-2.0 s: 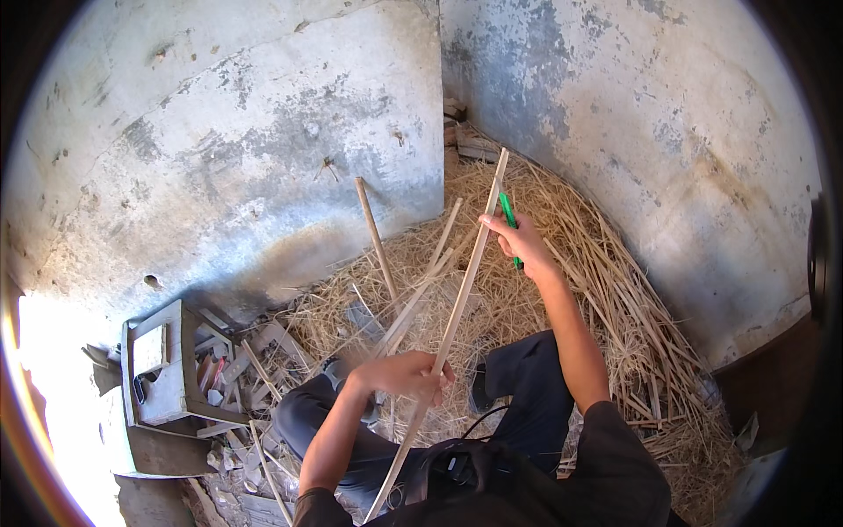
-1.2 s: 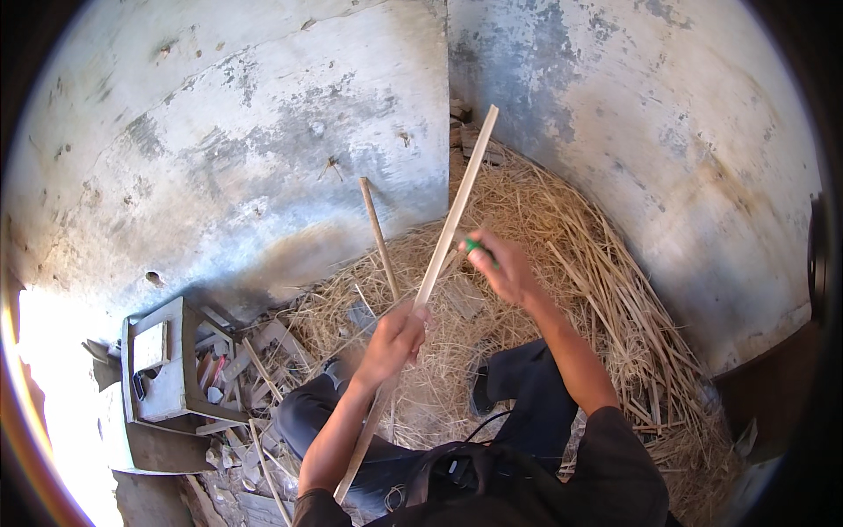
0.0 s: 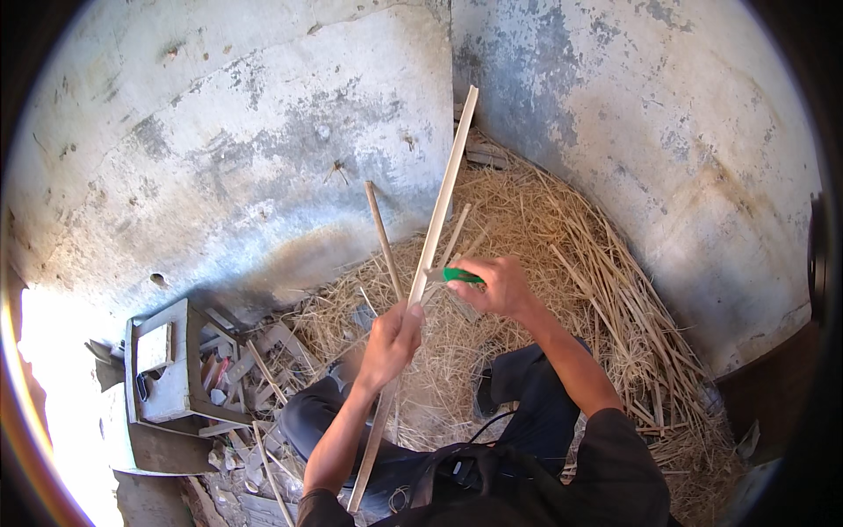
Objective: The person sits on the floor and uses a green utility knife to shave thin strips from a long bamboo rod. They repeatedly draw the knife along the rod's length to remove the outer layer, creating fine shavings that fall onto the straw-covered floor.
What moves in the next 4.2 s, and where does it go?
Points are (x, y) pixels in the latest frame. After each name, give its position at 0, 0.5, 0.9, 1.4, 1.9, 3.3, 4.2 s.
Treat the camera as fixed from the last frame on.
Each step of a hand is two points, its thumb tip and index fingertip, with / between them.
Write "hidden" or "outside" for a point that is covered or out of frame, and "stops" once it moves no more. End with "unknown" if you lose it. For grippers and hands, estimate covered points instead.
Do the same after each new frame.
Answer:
long split bamboo strip: (416, 295) (419, 300) (417, 313) (412, 335) (417, 365) (458, 321) (417, 279)
green utility knife: (457, 275) (466, 266) (472, 259) (474, 253) (491, 228) (534, 223) (441, 320)
left hand: (417, 307)/(418, 331) (418, 315)/(417, 336) (415, 335)/(416, 357) (405, 377)/(404, 396) (402, 425)/(405, 444) (408, 434)/(411, 435) (394, 382)/(406, 400)
right hand: (450, 284)/(454, 271) (460, 273)/(461, 260) (463, 266)/(463, 252) (466, 261)/(465, 248) (480, 236)/(482, 227) (516, 210)/(496, 210) (436, 335)/(431, 312)

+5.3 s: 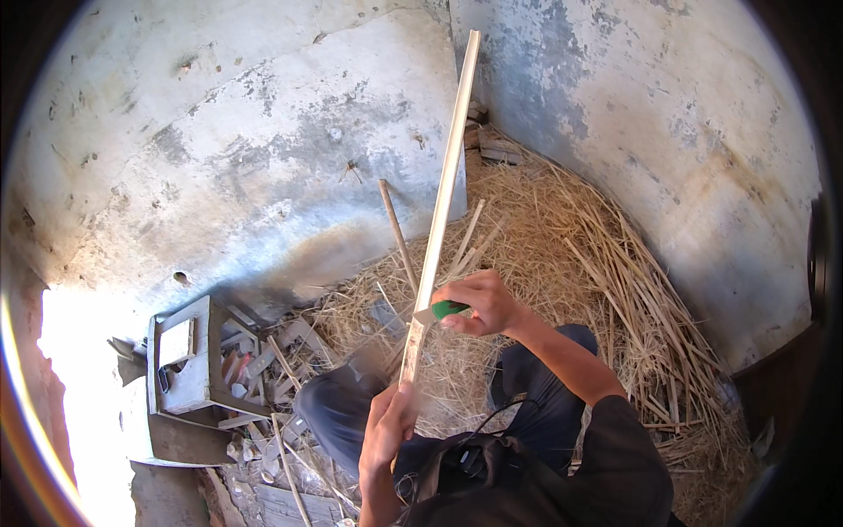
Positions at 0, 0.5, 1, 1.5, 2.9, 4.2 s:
long split bamboo strip: (427, 279) (424, 282) (418, 292) (444, 299) (441, 329) (427, 326)
green utility knife: (444, 310) (443, 307) (444, 302) (496, 230) (500, 207) (501, 213)
left hand: (402, 380)/(413, 409) (401, 383)/(409, 411) (390, 392)/(399, 425) (415, 417)/(422, 431) (426, 408)/(424, 389) (418, 385)/(408, 362)
right hand: (440, 323)/(439, 303) (439, 321)/(441, 300) (438, 311)/(441, 293) (489, 233)/(491, 231) (492, 210)/(496, 209) (479, 221)/(472, 215)

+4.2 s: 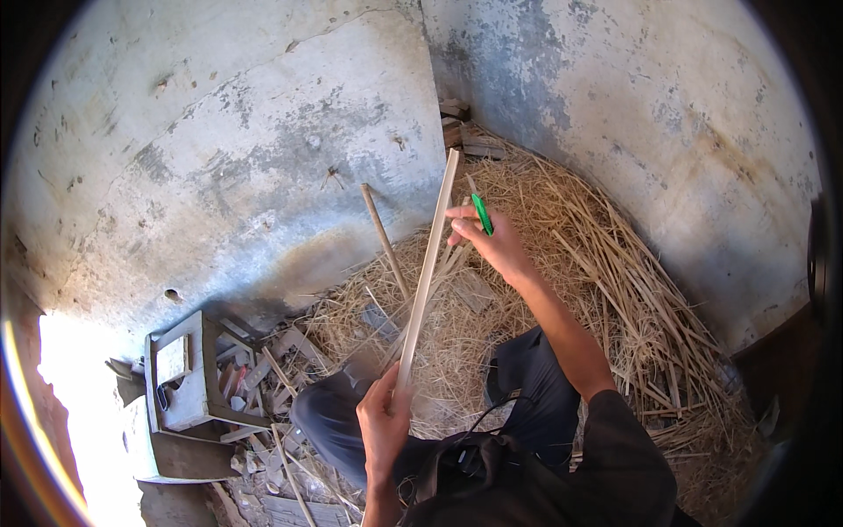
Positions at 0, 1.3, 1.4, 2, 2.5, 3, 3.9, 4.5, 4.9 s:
long split bamboo strip: (414, 329) (395, 272) (396, 271) (391, 269) (391, 278) (389, 285) (401, 284) (401, 279) (396, 279)
green utility knife: (481, 211) (412, 334) (412, 333) (414, 331) (420, 320) (418, 320) (461, 241) (424, 314) (421, 320)
left hand: (409, 389)/(397, 367) (391, 361)/(379, 355) (392, 360)/(379, 354) (396, 362)/(379, 362) (396, 372)/(382, 370) (395, 383)/(382, 382) (394, 396)/(382, 394) (392, 367)/(391, 365) (392, 366)/(406, 361)
right hand: (459, 221)/(452, 214) (410, 346)/(410, 324) (409, 346)/(410, 324) (411, 344)/(412, 321) (415, 334)/(416, 311) (416, 333)/(417, 310) (450, 250)/(452, 243) (418, 328)/(421, 305) (416, 337)/(418, 312)

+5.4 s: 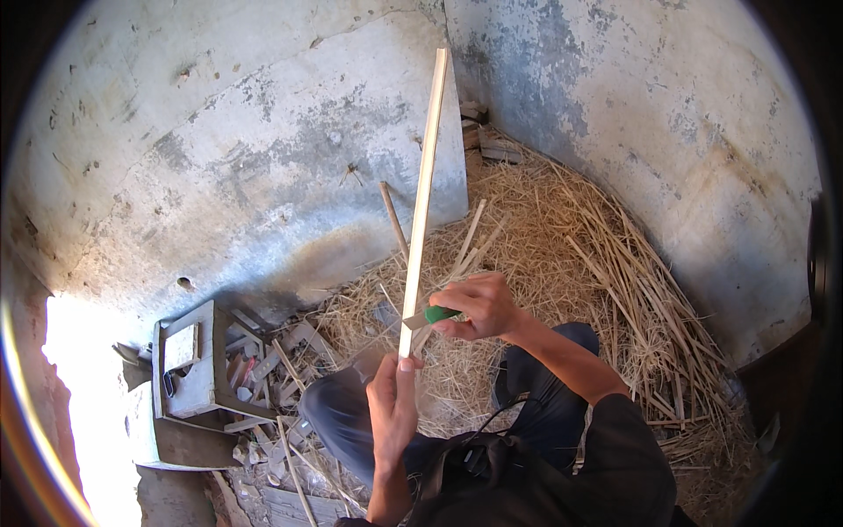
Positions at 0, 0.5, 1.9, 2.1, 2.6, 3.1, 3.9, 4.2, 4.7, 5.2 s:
long split bamboo strip: (412, 282) (412, 288) (455, 354) (425, 351) (428, 324) (415, 293) (407, 283) (422, 292) (420, 300) (420, 310)
green utility knife: (436, 314) (442, 302) (553, 170) (518, 211) (481, 242) (453, 280) (440, 292) (464, 262) (460, 269) (465, 259)
left hand: (404, 360)/(419, 368) (402, 368)/(417, 382) (417, 433)/(424, 446) (409, 419)/(414, 430) (411, 395)/(419, 407) (408, 371)/(414, 369) (410, 358)/(410, 358) (418, 371)/(421, 374) (415, 368)/(410, 376) (415, 385)/(410, 394)
right hand: (429, 327)/(435, 303) (436, 314)/(442, 290) (545, 177)/(539, 187) (510, 215)/(519, 219) (476, 253)/(474, 242) (447, 288)/(449, 276) (434, 302)/(440, 288) (455, 270)/(458, 258) (451, 279)/(455, 267) (460, 263)/(462, 253)

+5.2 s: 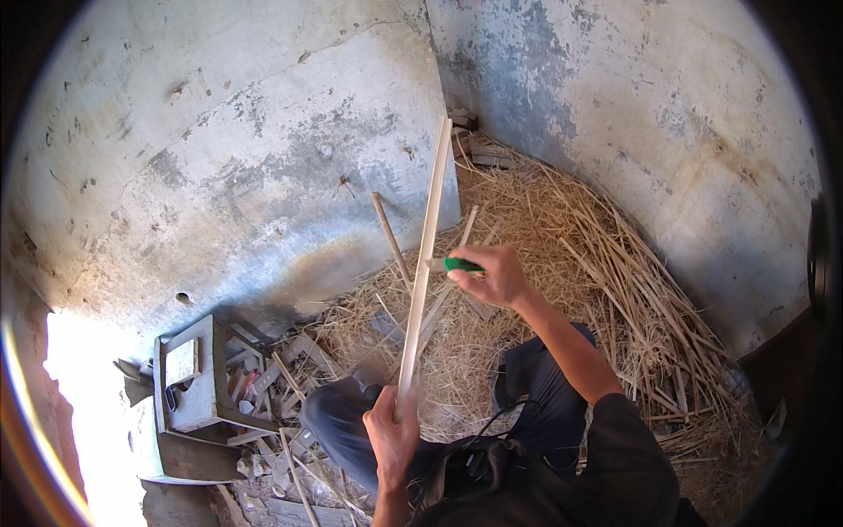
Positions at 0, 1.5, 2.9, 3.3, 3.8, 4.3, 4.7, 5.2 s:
long split bamboo strip: (415, 316) (404, 348) (417, 310) (400, 274) (392, 273) (391, 278) (410, 302) (393, 287)
green utility knife: (457, 265) (493, 266) (485, 218) (420, 335) (419, 334) (420, 329) (472, 254) (419, 334)
left hand: (412, 390)/(408, 399) (400, 407)/(395, 394) (408, 385)/(410, 389) (397, 365)/(407, 373) (400, 363)/(411, 369) (398, 365)/(410, 376) (410, 387)/(422, 392) (392, 365)/(409, 384)
right hand: (452, 269)/(454, 259) (491, 276)/(509, 279) (484, 227)/(469, 231) (419, 347)/(419, 326) (419, 348)/(417, 329) (421, 330)/(422, 313) (459, 265)/(455, 258) (418, 346)/(416, 329)

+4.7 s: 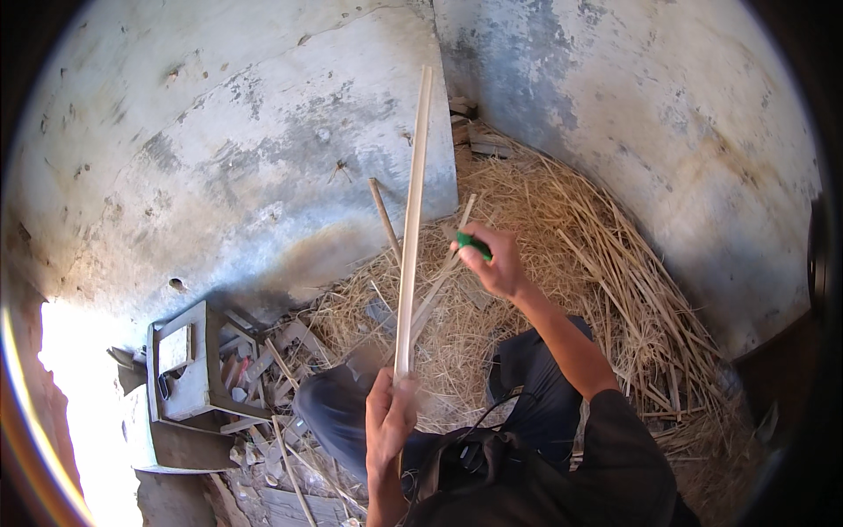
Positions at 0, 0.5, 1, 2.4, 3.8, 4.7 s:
long split bamboo strip: (406, 290) (389, 274) (388, 276) (439, 315) (399, 277) (400, 300)
green utility knife: (470, 242) (414, 324) (411, 325) (495, 196) (419, 324) (437, 278)
left hand: (404, 377)/(416, 382) (387, 355)/(404, 374) (383, 358)/(400, 379) (409, 404)/(415, 425) (400, 366)/(407, 366) (400, 387)/(407, 405)
right hand: (457, 253)/(453, 246) (413, 336)/(412, 318) (409, 339)/(411, 318) (481, 200)/(477, 205) (413, 338)/(419, 316) (432, 288)/(435, 274)

